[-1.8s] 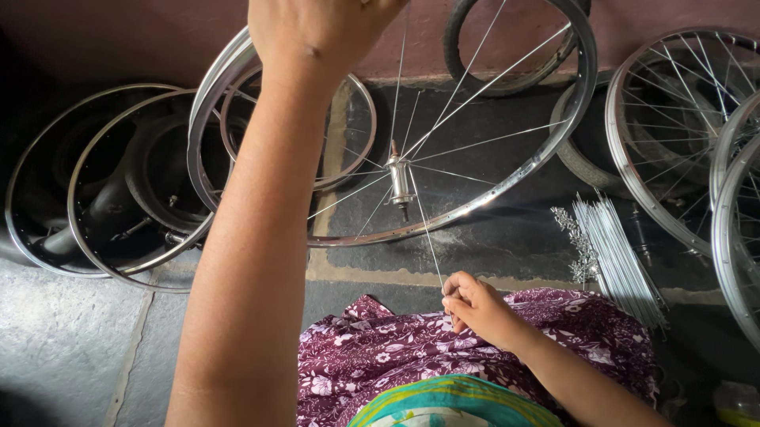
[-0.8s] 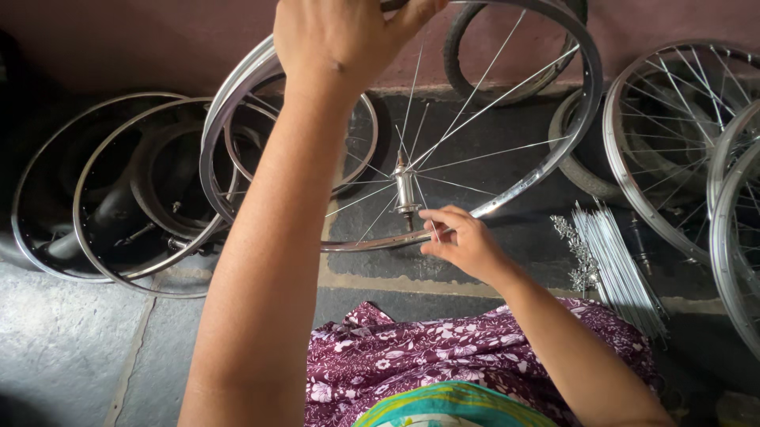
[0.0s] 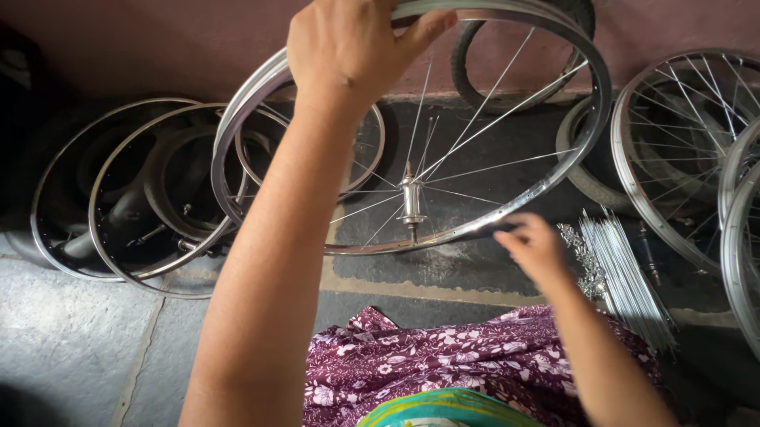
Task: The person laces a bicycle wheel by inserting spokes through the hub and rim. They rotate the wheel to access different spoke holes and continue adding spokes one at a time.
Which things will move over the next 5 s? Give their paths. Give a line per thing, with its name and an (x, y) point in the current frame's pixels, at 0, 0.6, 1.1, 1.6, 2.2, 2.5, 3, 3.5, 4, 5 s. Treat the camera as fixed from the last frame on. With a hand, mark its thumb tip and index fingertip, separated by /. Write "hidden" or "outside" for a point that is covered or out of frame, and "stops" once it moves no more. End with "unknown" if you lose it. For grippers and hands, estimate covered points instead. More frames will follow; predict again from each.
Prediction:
partly laced bicycle wheel: (411, 180) (461, 177) (471, 179) (407, 193) (407, 187) (408, 190) (408, 193) (409, 194) (409, 193) (414, 188)
silver spoke: hidden hidden hidden hidden (595, 237) (469, 245) (444, 238) (435, 225) (421, 194) hidden
left hand: (456, 20)/(400, 4) (445, 52)/outside (303, 162)/(285, 136) (364, 64)/(342, 18) (364, 60)/(351, 16) (366, 62)/(357, 10) (371, 69)/(362, 15) (379, 64)/(371, 17) (379, 66)/(372, 19) (371, 48)/(363, 16)
right hand: (503, 241)/(514, 224) (621, 287)/(629, 285) (629, 299)/(634, 300) (627, 300)/(633, 300) (618, 302)/(621, 294) (505, 310)/(499, 292) (471, 289)/(465, 274) (449, 270)/(440, 251) (427, 243)/(435, 202) (614, 312)/(632, 313)

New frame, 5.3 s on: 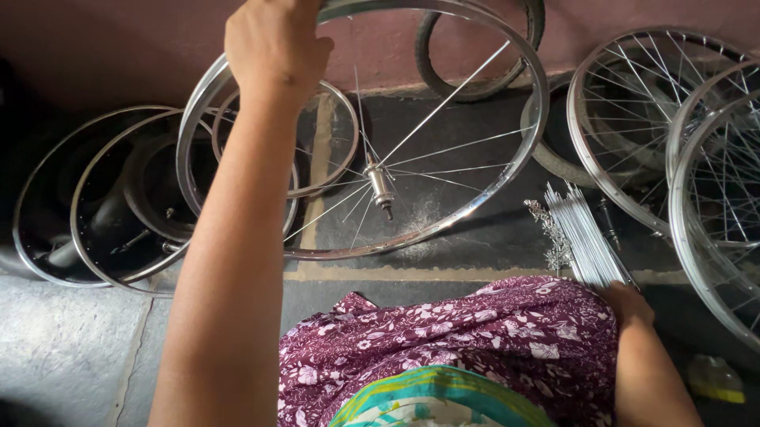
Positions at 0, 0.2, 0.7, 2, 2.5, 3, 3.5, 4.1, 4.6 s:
silver spoke: hidden hidden (469, 220) (390, 197) hidden hidden hidden hidden hidden
left hand: (320, 40)/(315, 10) (321, 44)/(314, 9) (313, 52)/(303, 14) (307, 57)/(292, 17) (310, 61)/(294, 24) (322, 37)/(320, 10) (329, 43)/(321, 8) (328, 51)/(320, 17) (317, 40)/(323, 7)
right hand: (590, 282)/(606, 287) (611, 278)/(618, 278) (556, 278)/(547, 263) (422, 248)/(422, 237) (484, 219)/(491, 199) (593, 280)/(608, 274) (587, 281)/(607, 282) (616, 293)/(616, 296) (575, 283)/(574, 290)

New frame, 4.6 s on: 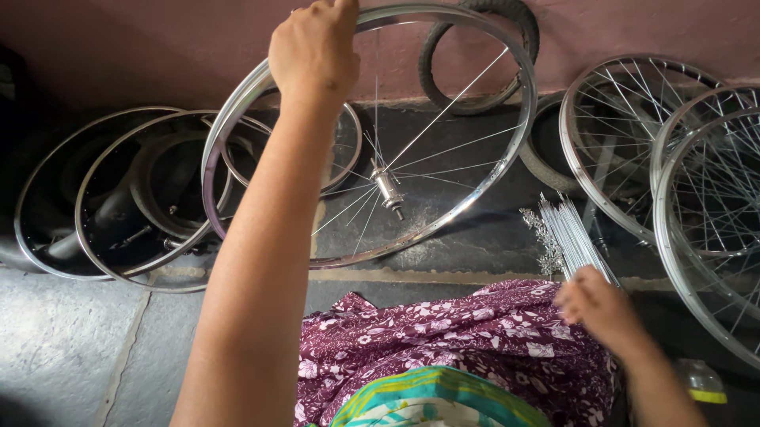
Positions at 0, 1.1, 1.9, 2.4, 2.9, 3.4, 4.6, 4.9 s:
partly laced bicycle wheel: (381, 173) (378, 176) (378, 177) (379, 177) (409, 173) (392, 196) (398, 194) (389, 193)
silver spoke: (593, 208) (407, 249) (395, 215) hidden hidden hidden hidden hidden
left hand: (334, 46)/(342, 16) (335, 43)/(346, 21) (335, 42)/(345, 24) (337, 46)/(344, 27) (413, 57)/outside (223, 186)/(222, 178) (347, 72)/(319, 45) (322, 74)/(295, 44)
right hand: (568, 286)/(567, 293) (423, 292)/(419, 288) (409, 259)/(399, 242) (430, 222)/(443, 194) (584, 279)/(595, 274) (594, 287)/(596, 287) (586, 291)/(598, 289) (615, 275)/(620, 267)

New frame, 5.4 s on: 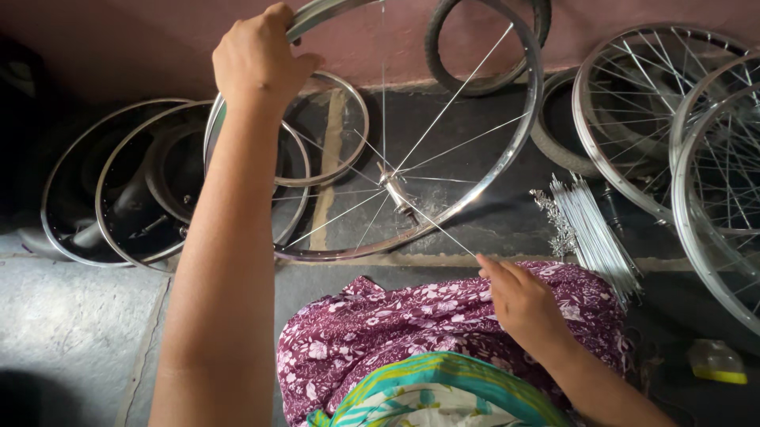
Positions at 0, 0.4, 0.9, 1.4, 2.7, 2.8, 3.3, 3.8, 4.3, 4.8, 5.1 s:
partly laced bicycle wheel: (391, 178) (389, 179) (389, 179) (395, 177) (410, 168) (410, 168) (406, 171) stops
silver spoke: (435, 224) (429, 214) (428, 214) (359, 158) hidden hidden hidden hidden hidden hidden hidden
silver spoke: hidden hidden hidden hidden hidden hidden hidden (575, 172) (445, 256) (446, 252) (444, 250)
left hand: (315, 62)/(290, 28) (321, 61)/(296, 26) (323, 62)/(298, 30) (337, 64)/(313, 29) (366, 38)/(347, 15) (368, 40)/(351, 13) (356, 48)/(340, 17) (357, 45)/(339, 19) stops
right hand: (490, 282)/(481, 254) (480, 273)/(471, 248) (478, 272)/(470, 248) (418, 200)/(431, 169) (618, 273)/(623, 274) (613, 278)/(619, 281) (635, 276)/(640, 280) (642, 252)/(656, 248) (475, 325)/(482, 316) (473, 321)/(484, 312) (471, 314)/(477, 307)

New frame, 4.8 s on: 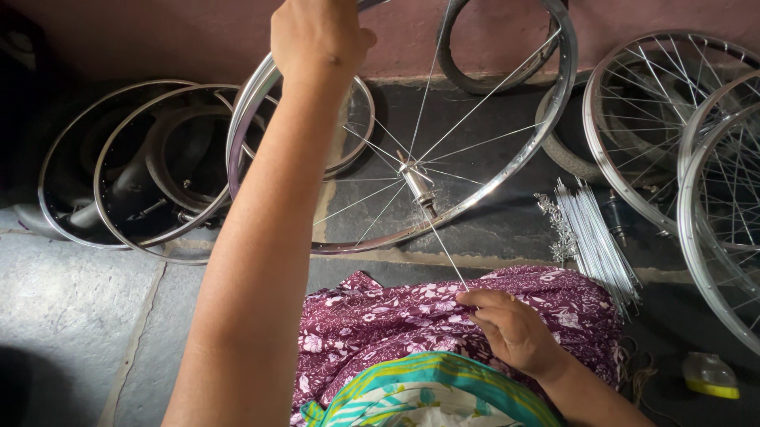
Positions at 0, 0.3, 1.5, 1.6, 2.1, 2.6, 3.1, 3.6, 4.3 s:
silver spoke: hidden hidden hidden hidden hidden (458, 277) (438, 256) (438, 255) (416, 214)
left hand: (369, 37)/(349, 11) (367, 36)/(347, 10) (379, 27)/outside (379, 28)/outside (369, 33)/(360, 3) (373, 36)/(363, 5) (367, 36)/(361, 13) stops
right hand: (470, 323)/(482, 315) (468, 315)/(475, 309) (600, 279)/(610, 282) (603, 280)/(610, 281) (615, 278)/(626, 278) (477, 306)/(472, 303) (448, 277)/(445, 273) (447, 276)/(444, 272) (426, 271)/(415, 234)

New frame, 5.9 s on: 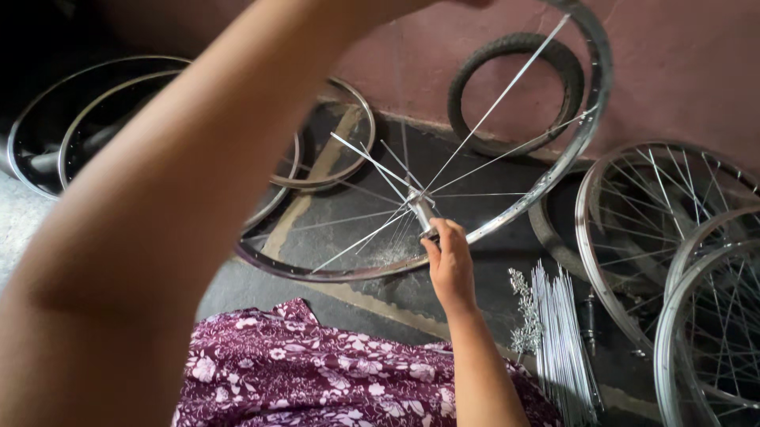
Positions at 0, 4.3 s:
partly laced bicycle wheel: (417, 197) (409, 178)
right hand: (423, 239)/(434, 219) (615, 236)/(676, 237)

